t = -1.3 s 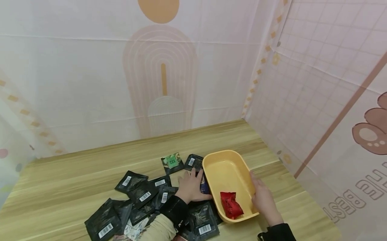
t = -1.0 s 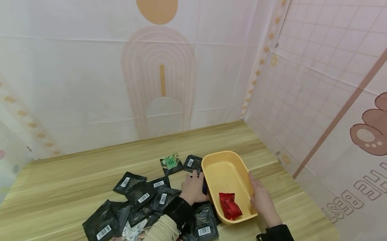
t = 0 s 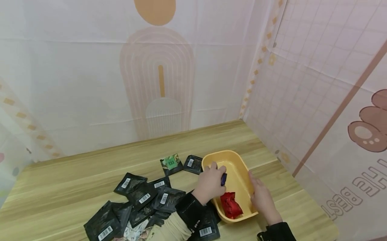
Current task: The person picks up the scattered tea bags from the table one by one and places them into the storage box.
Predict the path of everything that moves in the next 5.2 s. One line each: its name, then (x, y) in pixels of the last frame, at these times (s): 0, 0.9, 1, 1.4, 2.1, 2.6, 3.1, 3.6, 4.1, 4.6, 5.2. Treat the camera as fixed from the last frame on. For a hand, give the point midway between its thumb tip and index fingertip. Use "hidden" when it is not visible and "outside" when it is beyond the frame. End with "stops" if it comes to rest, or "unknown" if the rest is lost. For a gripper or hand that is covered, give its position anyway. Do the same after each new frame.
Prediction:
black tea sachet with barcode: (169, 199) (169, 199) (169, 199) (169, 199) (176, 199) (177, 196) (191, 185) (240, 195) (247, 197) (241, 195) (241, 195)
left hand: (215, 179) (223, 177) (221, 177) (195, 180) (173, 200) (171, 194) (185, 184) (231, 194) (244, 203) (193, 184) (205, 217)

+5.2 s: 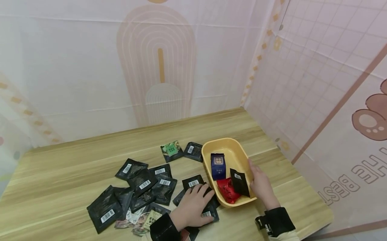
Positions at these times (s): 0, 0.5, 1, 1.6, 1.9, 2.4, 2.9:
black tea sachet with barcode: (208, 212) (209, 212) (207, 203) (219, 191) (232, 184) (240, 185) (242, 183)
left hand: (205, 202) (204, 212) (198, 206) (211, 186) (220, 184) (238, 182) (227, 179)

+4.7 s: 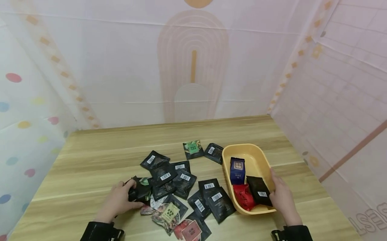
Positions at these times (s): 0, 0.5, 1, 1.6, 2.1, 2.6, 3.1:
black tea sachet with barcode: (133, 189) (129, 184) (174, 169) (239, 179) (255, 182) stops
left hand: (132, 195) (127, 185) (173, 168) (234, 177) (254, 185) (237, 176) (191, 171)

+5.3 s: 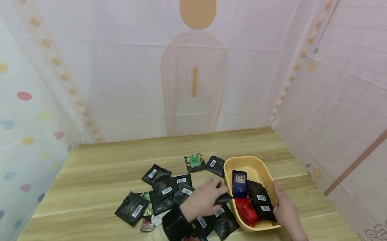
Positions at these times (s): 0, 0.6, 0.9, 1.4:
black tea sachet with barcode: (224, 199) (260, 195) (257, 197) (257, 197)
left hand: (216, 197) (259, 203) (250, 197) (226, 189)

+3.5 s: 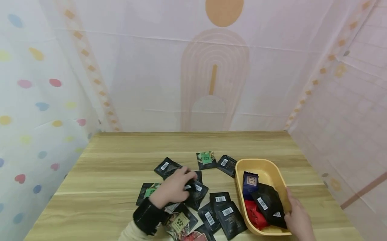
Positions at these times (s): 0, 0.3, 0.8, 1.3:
black tea sachet with barcode: (190, 185) (222, 188) (260, 197) (264, 203)
left hand: (181, 186) (214, 188) (253, 202) (258, 199)

